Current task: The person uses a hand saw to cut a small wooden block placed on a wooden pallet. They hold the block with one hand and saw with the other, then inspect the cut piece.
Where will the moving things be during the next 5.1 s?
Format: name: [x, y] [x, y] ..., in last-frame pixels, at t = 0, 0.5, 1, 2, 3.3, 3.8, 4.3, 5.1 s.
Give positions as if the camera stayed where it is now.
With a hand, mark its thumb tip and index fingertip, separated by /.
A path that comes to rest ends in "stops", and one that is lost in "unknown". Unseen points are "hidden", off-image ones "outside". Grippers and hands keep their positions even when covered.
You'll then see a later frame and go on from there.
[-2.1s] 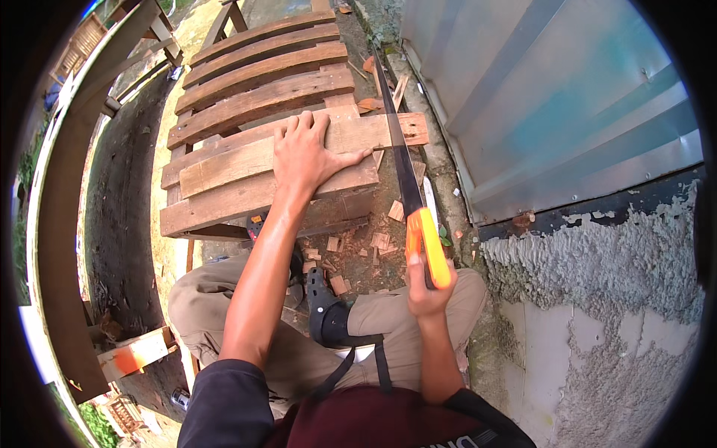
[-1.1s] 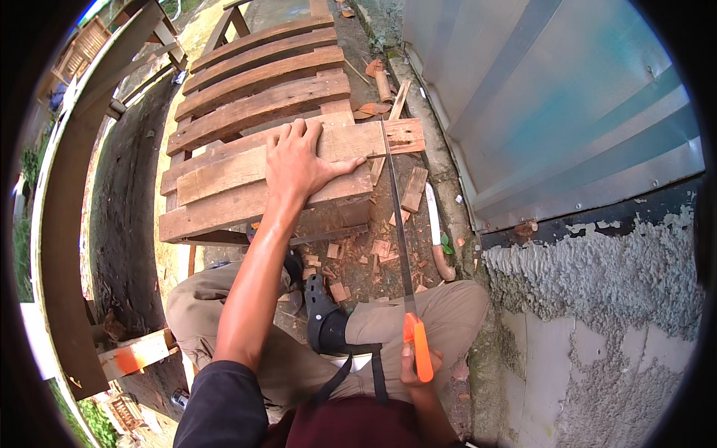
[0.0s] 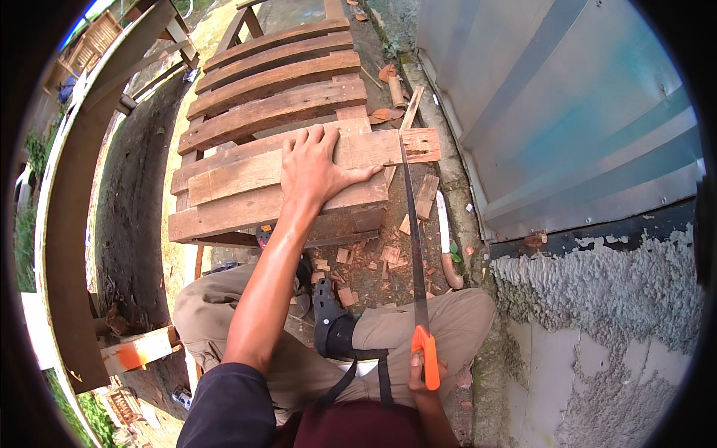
hand saw with orange and yellow handle: [418, 267] [415, 239] [417, 205] [410, 154] [413, 227] [411, 179] [413, 165] [415, 240]
left hand: [372, 170]/[335, 137] [369, 170]/[331, 140] [378, 164]/[339, 131] [374, 161]/[336, 131] [370, 165]/[334, 133] [374, 164]/[335, 133] [370, 153]/[332, 124] [370, 167]/[331, 138]
right hand: [412, 346]/[413, 341] [415, 333]/[415, 331] [415, 293]/[415, 289] [409, 229]/[409, 238] [414, 311]/[414, 311] [408, 255]/[408, 264] [418, 241]/[420, 249] [415, 333]/[415, 327]

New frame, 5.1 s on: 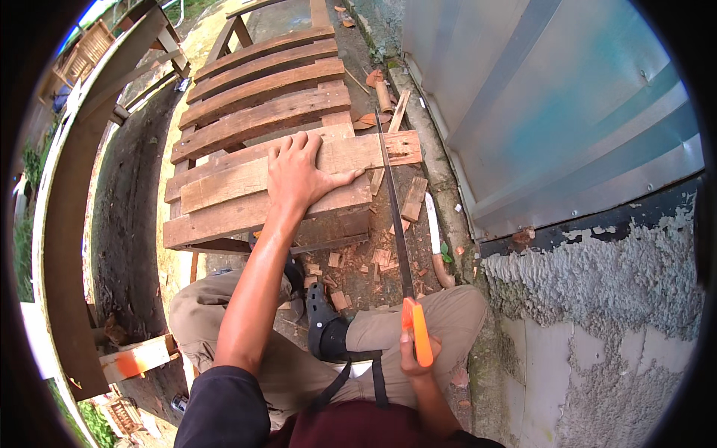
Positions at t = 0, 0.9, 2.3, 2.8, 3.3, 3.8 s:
hand saw with orange and yellow handle: [401, 244] [389, 144] [402, 268] [398, 247] [393, 208] [390, 175]
right hand: [403, 335]/[403, 330] [388, 214]/[390, 226] [400, 351]/[400, 348] [400, 335]/[401, 334] [393, 285]/[392, 285] [389, 255]/[389, 257]

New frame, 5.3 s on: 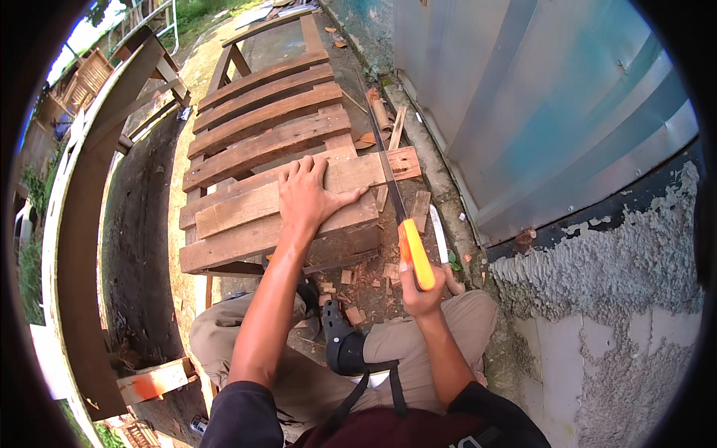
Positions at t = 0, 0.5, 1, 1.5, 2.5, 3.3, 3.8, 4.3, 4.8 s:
hand saw with orange and yellow handle: [394, 196] [391, 198] [396, 233] [403, 260] [404, 253] [405, 204] [402, 217] [410, 248] [398, 268]
right hand: [401, 266]/[404, 276] [398, 281]/[400, 281] [408, 312]/[408, 309] [417, 347]/[414, 338] [411, 336]/[412, 335] [409, 276]/[409, 282] [407, 291]/[408, 292] [412, 328]/[412, 327] [412, 348]/[414, 344]

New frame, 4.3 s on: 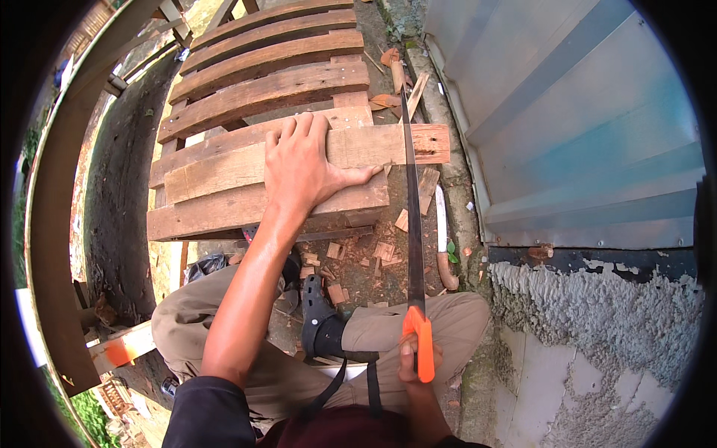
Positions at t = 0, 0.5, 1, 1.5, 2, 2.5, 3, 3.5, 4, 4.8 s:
hand saw with orange and yellow handle: [414, 241] [398, 262] [382, 264] [388, 256] [402, 198] [412, 177] [411, 134] [410, 141] [414, 177] [407, 233]
left hand: [371, 168]/[324, 131] [354, 164]/[314, 134] [341, 163]/[305, 135] [351, 159]/[311, 130] [362, 165]/[316, 132] [367, 164]/[323, 125] [370, 163]/[324, 125] [369, 166]/[325, 127] [367, 159]/[323, 123] [364, 153]/[321, 120]
right hand: [402, 332]/[403, 330] [400, 356]/[402, 351] [388, 368]/[399, 366] [389, 344]/[397, 340] [397, 294]/[397, 290] [402, 275]/[404, 283] [401, 232]/[402, 244] [407, 247]/[408, 261] [405, 274]/[404, 275] [400, 323]/[401, 321]

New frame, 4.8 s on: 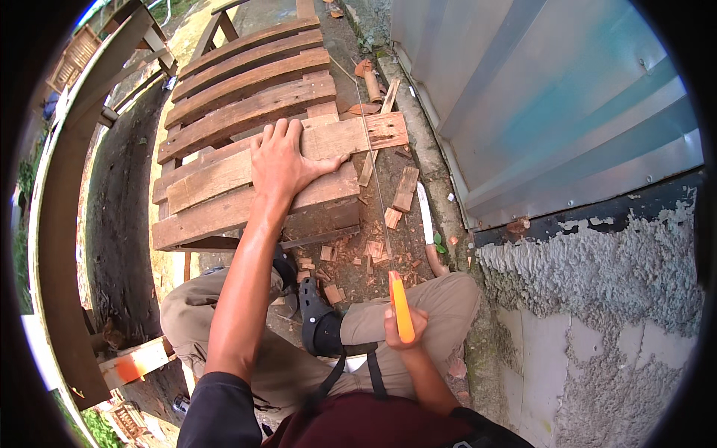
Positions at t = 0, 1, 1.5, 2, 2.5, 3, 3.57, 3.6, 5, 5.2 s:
hand saw with orange and yellow handle: [384, 224] [429, 249] [428, 261] [421, 265] [409, 283] [378, 308] [370, 319] [370, 318] [333, 318] [334, 326]
short wooden plank with nail holes: [287, 159] [206, 148] [294, 248] [327, 235] [344, 231] [344, 229] [343, 223] [344, 224] [330, 253] [333, 253]
left hand: [336, 157]/[296, 133] [200, 68]/[243, 94] [306, 250]/[289, 223] [342, 239]/[321, 217] [368, 231]/[329, 206] [361, 233]/[330, 208] [361, 234]/[331, 207] [361, 234]/[331, 207] [320, 217]/[315, 204] [322, 216]/[313, 202]
right hand: [388, 308]/[389, 307] [423, 309]/[422, 314] [426, 311]/[425, 317] [413, 328]/[410, 337] [398, 355]/[399, 358] [373, 383]/[376, 386] [367, 392]/[369, 393] [367, 391]/[369, 392] [331, 376]/[338, 379] [331, 382]/[339, 386]

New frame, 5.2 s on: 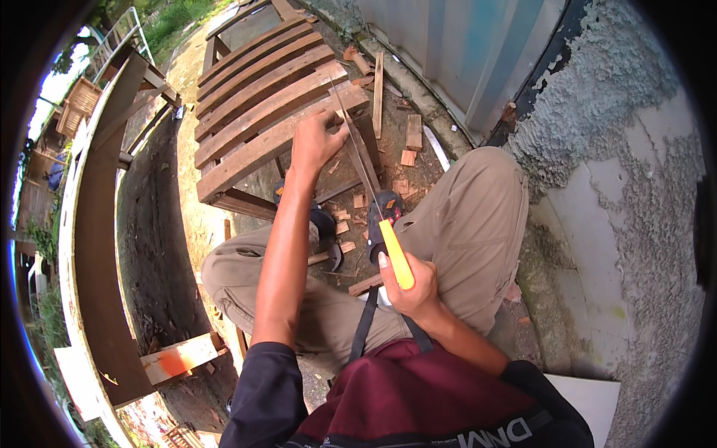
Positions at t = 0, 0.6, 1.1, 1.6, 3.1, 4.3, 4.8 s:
hand saw with orange and yellow handle: [372, 190] [370, 184] [373, 189] [377, 192] [341, 104] [379, 182] [395, 192]
right hand: [381, 255]/[390, 265] [382, 251]/[391, 262] [384, 251]/[389, 259] [389, 256]/[395, 264] [352, 134]/[358, 147] [399, 255]/[401, 258] [418, 273]/[424, 281]

